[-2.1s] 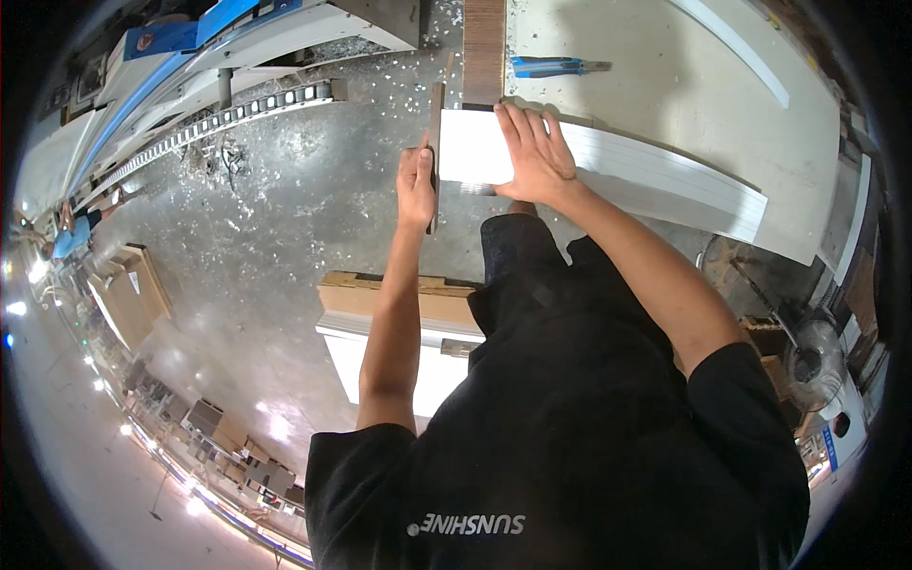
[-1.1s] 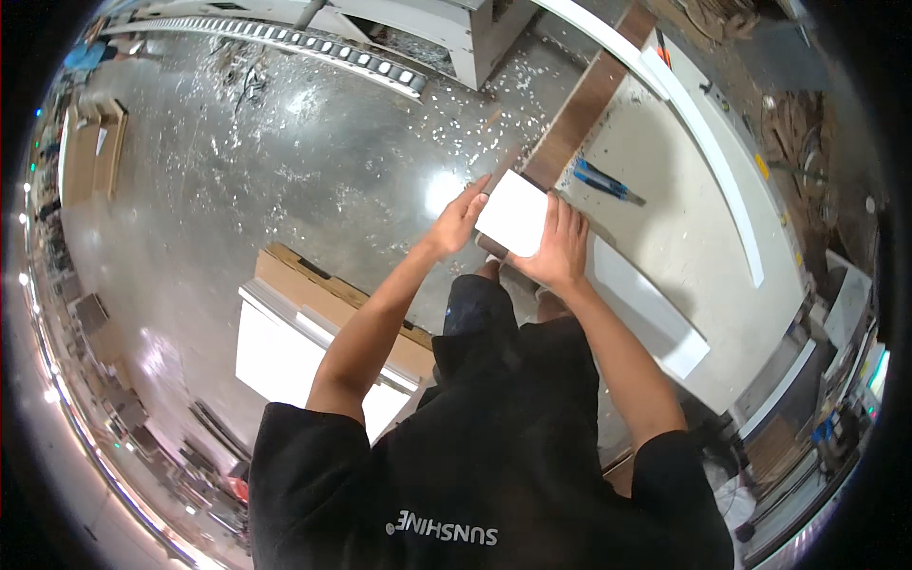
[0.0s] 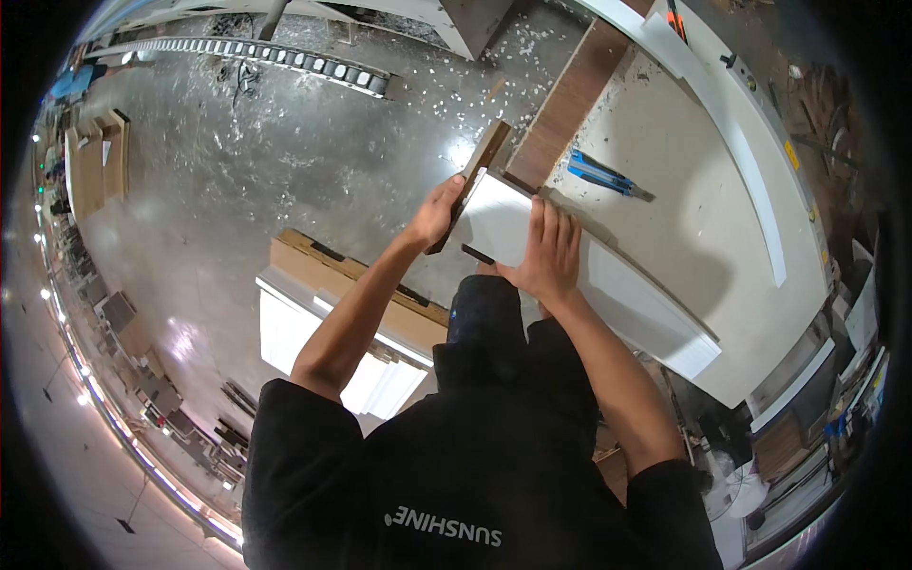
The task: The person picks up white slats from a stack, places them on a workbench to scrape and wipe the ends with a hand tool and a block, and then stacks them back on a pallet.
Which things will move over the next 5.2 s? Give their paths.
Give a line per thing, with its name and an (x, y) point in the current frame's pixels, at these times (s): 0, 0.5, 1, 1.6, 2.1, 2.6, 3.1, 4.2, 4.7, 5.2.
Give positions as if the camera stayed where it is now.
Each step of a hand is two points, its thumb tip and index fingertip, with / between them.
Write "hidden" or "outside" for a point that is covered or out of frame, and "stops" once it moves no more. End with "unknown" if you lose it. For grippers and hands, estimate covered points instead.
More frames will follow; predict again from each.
bundle of white slats: (598, 276) (595, 275) (611, 292) (610, 286) (591, 277) (578, 265) (577, 262) (607, 288) (627, 294) (612, 288)
brown wooden block: (467, 182) (473, 175) (567, 153) (649, 237) stops
blue utility knife: (607, 177) (607, 177) (607, 177) (617, 183) (422, 191) (453, 243) (464, 217) (462, 127) (600, 169) (600, 169)
left hand: (460, 175)/(473, 189) (463, 181)/(473, 171) (545, 185)/(550, 141) (602, 185)/(626, 164) (425, 201)/(429, 187) (451, 249)/(461, 229) (460, 221)/(473, 208) (468, 146)/(468, 126) (527, 180)/(524, 148) (494, 320)/(483, 300)
right hand: (503, 261)/(539, 198) (499, 263)/(538, 196) (500, 251)/(531, 194) (502, 229)/(521, 191) (506, 255)/(539, 193) (522, 256)/(550, 196) (518, 253)/(551, 197) (518, 260)/(559, 201) (520, 267)/(560, 211) (593, 310)/(624, 251)

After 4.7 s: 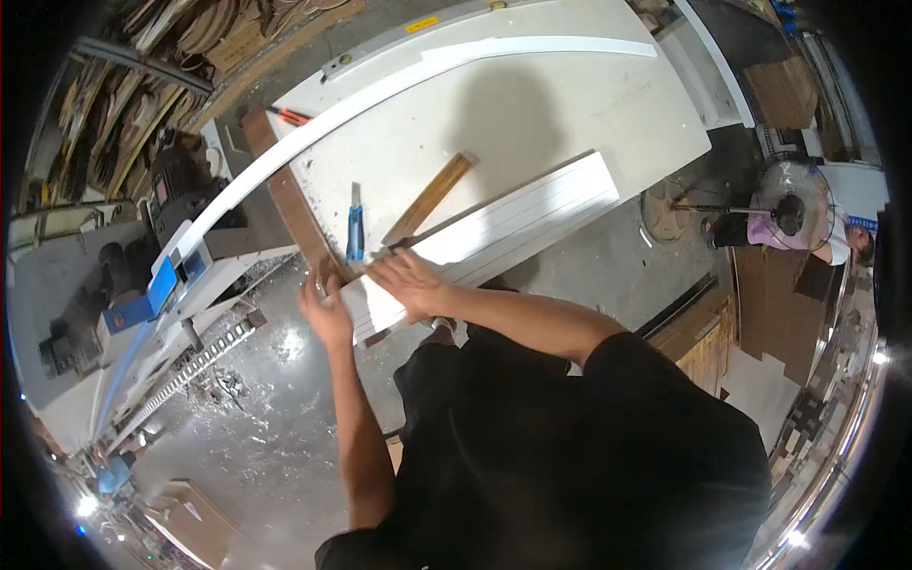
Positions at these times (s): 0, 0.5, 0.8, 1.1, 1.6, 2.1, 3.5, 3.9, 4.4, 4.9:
bundle of white slats: (482, 242) (466, 255) (465, 292) (473, 380) (564, 476) (569, 483) (533, 472) (531, 475) (544, 469) (539, 464)
left hand: (334, 284)/(316, 274) (439, 362)/(425, 359) (504, 308)/(475, 295) (509, 362)/(476, 350) (568, 479)/(553, 468) (580, 498)/(570, 489) (547, 497)/(553, 494) (547, 504)/(549, 504) (562, 498)/(563, 498) (557, 493)/(557, 492)
right hand: (411, 319)/(376, 270) (482, 279)/(435, 232) (510, 292)/(446, 262) (521, 375)/(461, 367) (584, 465)/(547, 462) (549, 442)/(522, 434) (507, 436)/(499, 424) (508, 437)/(507, 431) (524, 430)/(519, 423) (521, 424)/(515, 417)

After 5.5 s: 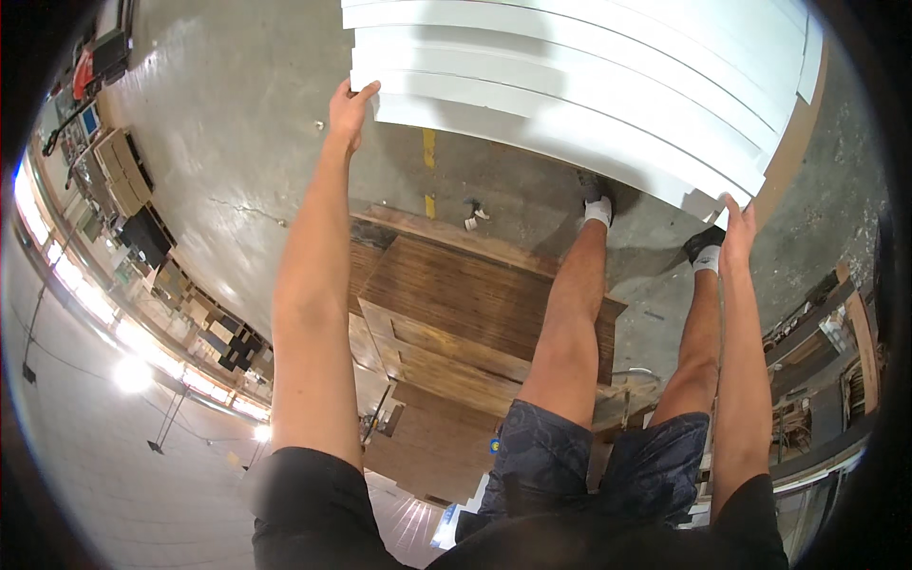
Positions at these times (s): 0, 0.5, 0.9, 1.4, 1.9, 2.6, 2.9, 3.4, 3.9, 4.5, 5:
bundle of white slats: (566, 108) (568, 91) (563, 68) (563, 86) (571, 82) (582, 92) (576, 80) (586, 85) (578, 84) (596, 78) (596, 78)
left hand: (376, 80)/(362, 76) (370, 53)/(349, 53) (362, 38)/(337, 34) (372, 68)/(350, 71) (365, 70)/(343, 70) (381, 63)/(365, 60) (335, 41)/(349, 44) (319, 22)/(340, 35) (317, 25)/(340, 33) outside/(323, 1) (330, 55)/(348, 65)
right hand: (730, 192)/(738, 182) (742, 180)/(752, 174) (747, 159)/(756, 151) (728, 183)/(728, 191) (735, 173)/(748, 174) (737, 170)/(754, 177) (737, 166)/(742, 165) (769, 143)/(749, 139) (760, 139)/(749, 142) (771, 97)/(776, 106) (751, 160)/(739, 165)

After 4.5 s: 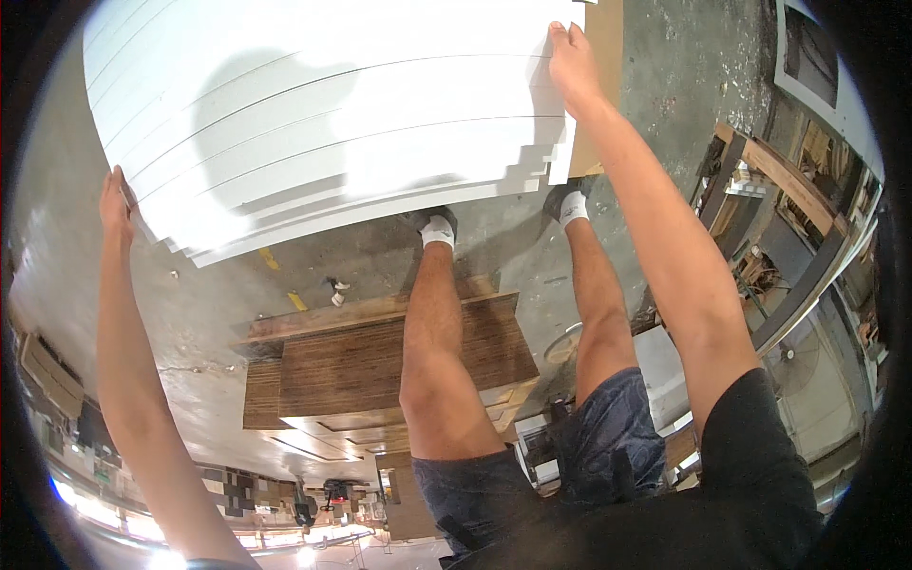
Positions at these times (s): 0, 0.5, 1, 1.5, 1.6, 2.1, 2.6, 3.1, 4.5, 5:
left hand: (117, 164)/(122, 167) (145, 221)/(166, 218) (256, 232)/(282, 227) (321, 195)/(334, 208) (343, 177)/(348, 193) (355, 173)/(355, 187) (367, 168)/(369, 176) (391, 250)/(374, 247) (600, 321)/(579, 305) (798, 287)/(791, 264)
right hand: (555, 22)/(571, 26) (560, 102)/(557, 110) (587, 152)/(565, 159) (589, 172)/(565, 172) (582, 177)/(562, 177) (508, 160)/(524, 135) (502, 154)/(522, 129) (565, 145)/(572, 124) (595, 353)/(582, 346) (675, 345)/(668, 338)

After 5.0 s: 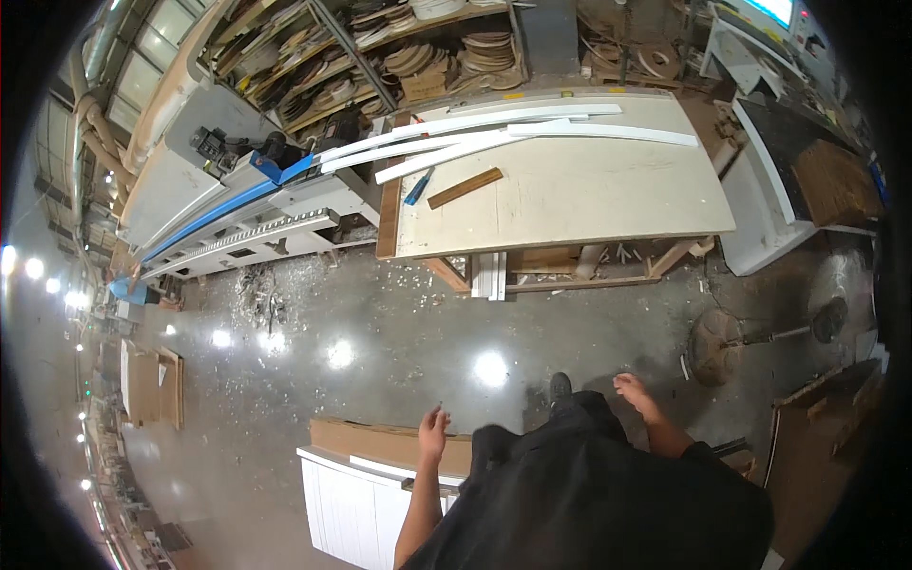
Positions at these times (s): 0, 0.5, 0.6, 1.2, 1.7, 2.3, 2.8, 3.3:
white slat: (610, 131) (610, 131) (610, 131) (610, 131) (597, 143) (500, 209) (506, 210) (504, 192)
white slat: (470, 148) (470, 148) (470, 148) (470, 148) (470, 148) (470, 148) (479, 148) (501, 174)
left hand: (441, 413)/(441, 408) (481, 289)/(478, 281) (485, 258)/(484, 250) (465, 226)/(465, 221) (409, 318)/(399, 318) (461, 239)/(457, 218) (445, 178)/(434, 161) (449, 204)/(442, 188)
right hand: (612, 379)/(612, 379) (635, 360)/(634, 362) (635, 351)/(635, 353) (582, 183)/(585, 169) (607, 157)/(604, 141) (509, 226)/(505, 212) (515, 228)/(512, 204) (509, 209)/(509, 182)

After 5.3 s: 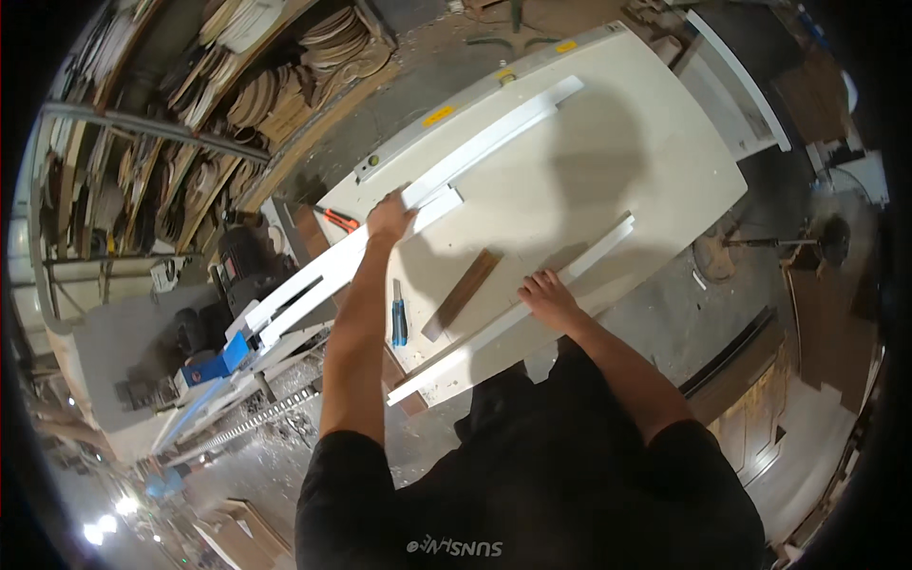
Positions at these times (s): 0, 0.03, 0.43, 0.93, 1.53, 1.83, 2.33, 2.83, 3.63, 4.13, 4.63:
white slat: (522, 313) (522, 313) (522, 313) (522, 313) (522, 313) (522, 313) (522, 313) (522, 313) (517, 336) (527, 330) (542, 326)
white slat: (516, 309) (517, 309) (517, 311) (512, 308) (519, 307) (513, 309) (526, 322) (525, 324) (516, 322) (527, 316) (543, 311)
pair of white slats: (425, 190) (420, 192) (409, 201) (371, 226) (411, 226) (441, 250) (494, 294) (509, 321) (500, 321) (510, 313) (523, 307)
left hand: (423, 208)/(404, 194) (415, 213)/(397, 200) (400, 225)/(383, 205) (350, 261)/(339, 232) (391, 251)/(379, 227) (419, 288)/(409, 261) (470, 337)/(454, 307) (492, 356)/(472, 322) (374, 386)/(371, 385) (386, 384)/(385, 376) (411, 381)/(397, 374)
right hand: (532, 302)/(527, 292) (531, 302)/(527, 292) (527, 302)/(523, 295) (529, 303)/(524, 295) (530, 307)/(523, 296) (528, 306)/(524, 297) (530, 323)/(526, 317) (530, 314)/(514, 301) (626, 215)/(645, 199) (631, 217)/(644, 202) (576, 294)/(570, 247)

